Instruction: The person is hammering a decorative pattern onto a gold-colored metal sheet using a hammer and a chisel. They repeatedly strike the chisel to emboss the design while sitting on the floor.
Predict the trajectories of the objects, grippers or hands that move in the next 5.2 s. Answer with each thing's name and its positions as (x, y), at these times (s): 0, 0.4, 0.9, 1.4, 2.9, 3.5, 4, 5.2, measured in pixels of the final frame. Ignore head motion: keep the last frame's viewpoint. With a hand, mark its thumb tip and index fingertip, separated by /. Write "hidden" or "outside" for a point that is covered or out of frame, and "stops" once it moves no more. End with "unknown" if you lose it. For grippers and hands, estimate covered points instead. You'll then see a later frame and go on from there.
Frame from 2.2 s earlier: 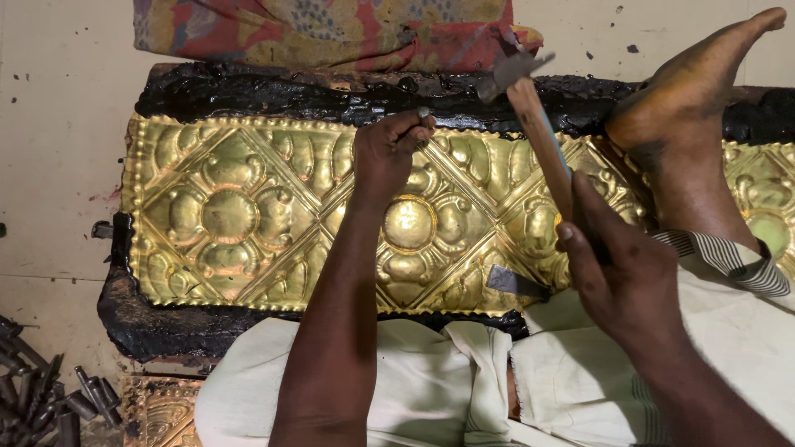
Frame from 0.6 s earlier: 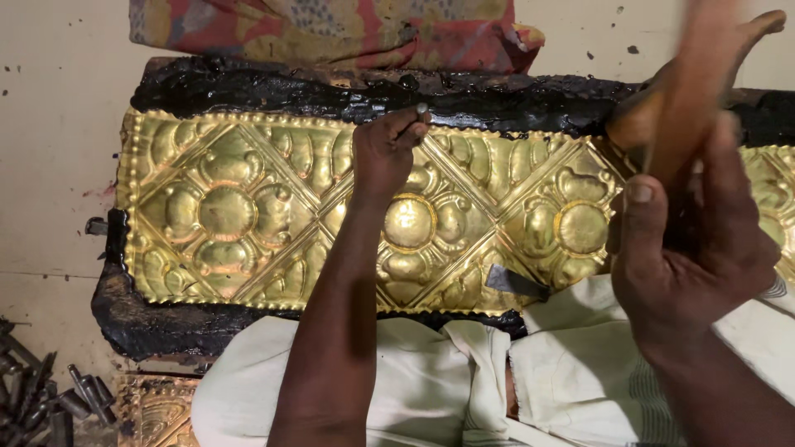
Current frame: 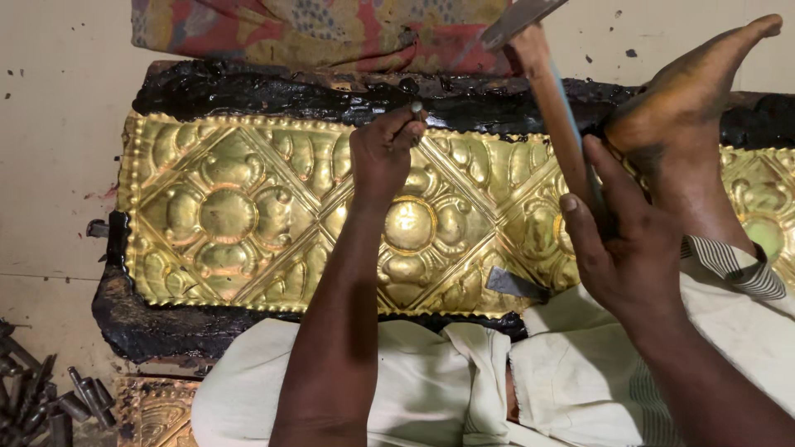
wooden-handled hammer: (559, 124) (660, 96) (556, 129) (671, 127) (555, 121) (585, 143) (561, 262) (509, 227)
small steel chisel punch: (414, 113) (421, 118) (418, 107) (420, 118) (414, 107) (413, 111) (373, 98) (328, 170)
left hand: (421, 120)/(421, 109) (426, 127)/(425, 112) (426, 120)/(421, 112) (424, 127)/(423, 109) (417, 121)/(414, 107) (418, 118)/(416, 105) (373, 99)/(376, 91) (347, 175)/(351, 165)
right hand: (569, 200)/(596, 142) (655, 196)/(675, 152) (565, 207)/(594, 152) (611, 189)/(634, 164) (569, 193)/(586, 146) (569, 170)/(581, 122) (577, 329)/(582, 295) (514, 303)/(524, 253)

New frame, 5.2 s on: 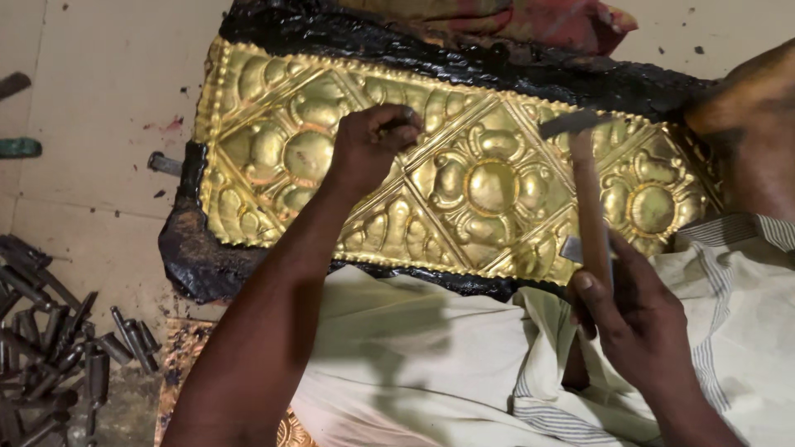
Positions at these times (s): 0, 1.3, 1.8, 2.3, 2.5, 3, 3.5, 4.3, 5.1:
wooden-handled hammer: (589, 205) (567, 144) (577, 152) (498, 174) (647, 126) (693, 142) (619, 167) (724, 184) (551, 173)
small steel chisel punch: (400, 124) (426, 140) (420, 141) (425, 144) (426, 141) (425, 144) (426, 141) (433, 141) (425, 117)
left hand: (418, 132)/(424, 123) (429, 153)/(437, 145) (427, 152)/(434, 144) (430, 154)/(436, 144) (431, 153)/(435, 143) (429, 150)/(437, 141) (434, 151)/(437, 141) (437, 150)/(443, 140) (430, 129)/(426, 129)
right hand: (584, 276)/(596, 232) (567, 236)/(572, 190) (570, 239)/(591, 188) (528, 249)/(531, 198) (609, 222)/(635, 179) (584, 234)/(605, 203) (569, 232)/(579, 213) (653, 230)/(635, 243) (556, 243)/(570, 195)

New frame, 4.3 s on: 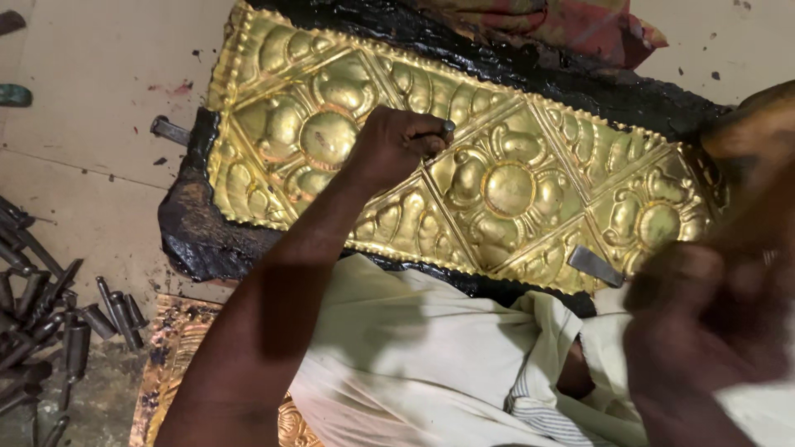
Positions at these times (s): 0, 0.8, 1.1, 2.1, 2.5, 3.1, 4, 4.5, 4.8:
wooden-handled hammer: (752, 199) (564, 173) (516, 223) (524, 235) (566, 218) (545, 184) (598, 154) (612, 157) (523, 172)
small steel chisel punch: (440, 129) (434, 103) (277, 38) (129, 108) (439, 83) (447, 122) (452, 126) stops
flat steel wedge: (169, 129) (169, 129) (169, 129) (170, 132) (185, 147) stops
left hand: (444, 139)/(451, 129) (439, 116)/(433, 115) (286, 47)/(263, 5) (152, 122)/(147, 125) (446, 95)/(448, 84) (450, 135)/(457, 129) (452, 140)/(460, 128) (455, 138)/(462, 129) (453, 144)/(458, 135)
right hand: (675, 239)/(651, 250) (565, 244)/(580, 196) (531, 274)/(526, 242) (536, 278)/(530, 246) (569, 278)/(574, 232) (554, 259)/(571, 204) (585, 232)/(592, 210) (587, 238)/(600, 222) (555, 247)/(567, 200)

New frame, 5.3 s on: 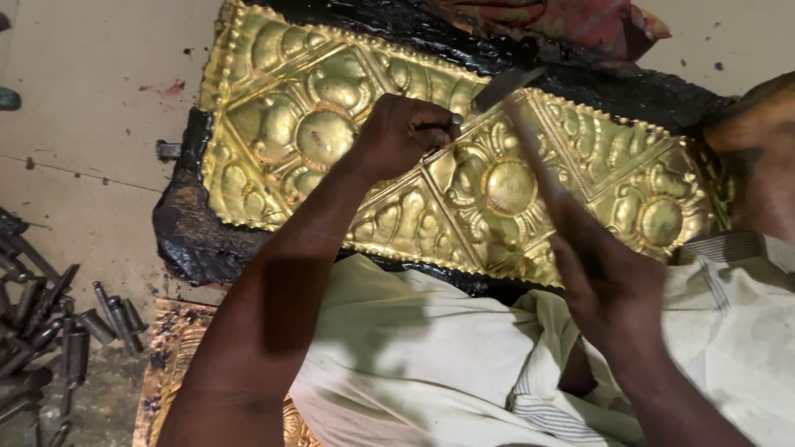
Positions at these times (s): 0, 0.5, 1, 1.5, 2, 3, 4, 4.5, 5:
wooden-handled hammer: (540, 168) (635, 144) (631, 164) (748, 194) (615, 156) (541, 158) (750, 203) (625, 146) (525, 169)
right hand: (563, 252)/(576, 216) (599, 254)/(629, 219) (592, 248)/(646, 193) (570, 238)/(593, 181) (581, 223)/(598, 174) (566, 237)/(588, 201) (651, 264)/(714, 238) (601, 233)/(627, 198) (564, 251)/(578, 217)

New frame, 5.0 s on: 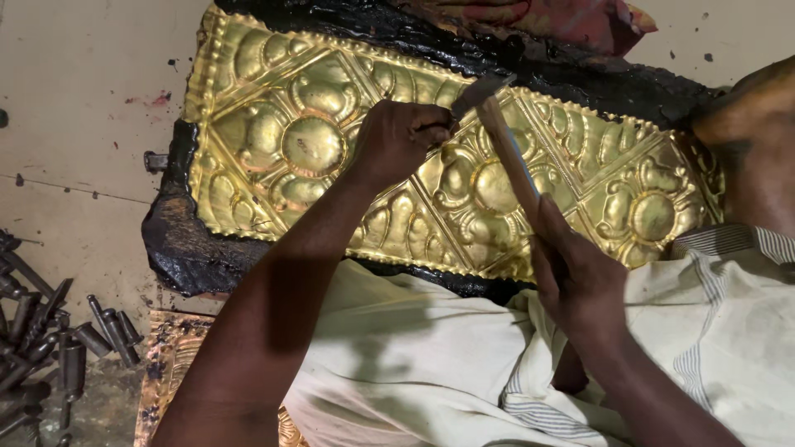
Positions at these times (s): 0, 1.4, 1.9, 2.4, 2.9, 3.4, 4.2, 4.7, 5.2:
wooden-handled hammer: (515, 168) (627, 149) (536, 165) (668, 146) (692, 162) (536, 168) (572, 172) (756, 194) (636, 175)
small steel chisel punch: (443, 122) (453, 121) (452, 122) (458, 117) (457, 122) (457, 119) (464, 119) (468, 117) (460, 98)
left hand: (447, 132)/(447, 127) (458, 134)/(462, 119) (460, 133)/(461, 121) (460, 133)/(462, 122) (464, 133)/(464, 124) (464, 130)/(465, 118) (470, 126)/(473, 115) (473, 129)/(474, 116) (464, 110)/(468, 96)
right hand: (557, 248)/(570, 214) (596, 235)/(627, 186) (557, 250)/(567, 208) (620, 244)/(659, 204) (609, 245)/(626, 225) (556, 247)/(571, 203) (578, 251)/(596, 217) (647, 257)/(699, 228) (603, 253)/(636, 205)

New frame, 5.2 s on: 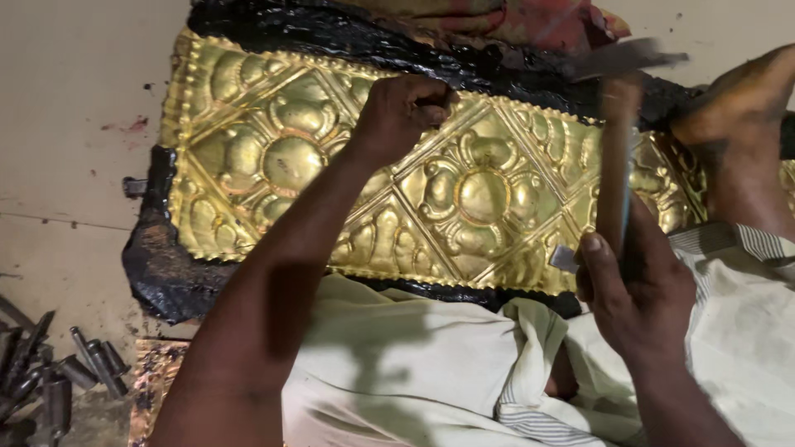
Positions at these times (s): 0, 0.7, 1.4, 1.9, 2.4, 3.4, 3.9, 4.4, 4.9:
wooden-handled hammer: (615, 168) (662, 146) (722, 171) (698, 172) (523, 170) (725, 175) (531, 160) (580, 169) (596, 159)
small steel chisel punch: (440, 99) (448, 121) (451, 121) (447, 125) (450, 124) (455, 121) (453, 114) (449, 91) (457, 114)
left hand: (445, 111)/(448, 98) (447, 137)/(452, 127) (451, 134)/(455, 122) (449, 137)/(453, 127) (453, 138)/(452, 131) (459, 132)/(461, 119) (456, 128)/(458, 117) (455, 107)/(462, 96) (456, 128)/(460, 116)
right hand: (588, 246)/(617, 197) (598, 233)/(600, 206) (629, 239)/(674, 189) (590, 240)/(611, 212) (547, 249)/(556, 202) (597, 249)/(610, 219) (570, 254)/(576, 230) (571, 247)/(601, 198) (602, 241)/(628, 187)

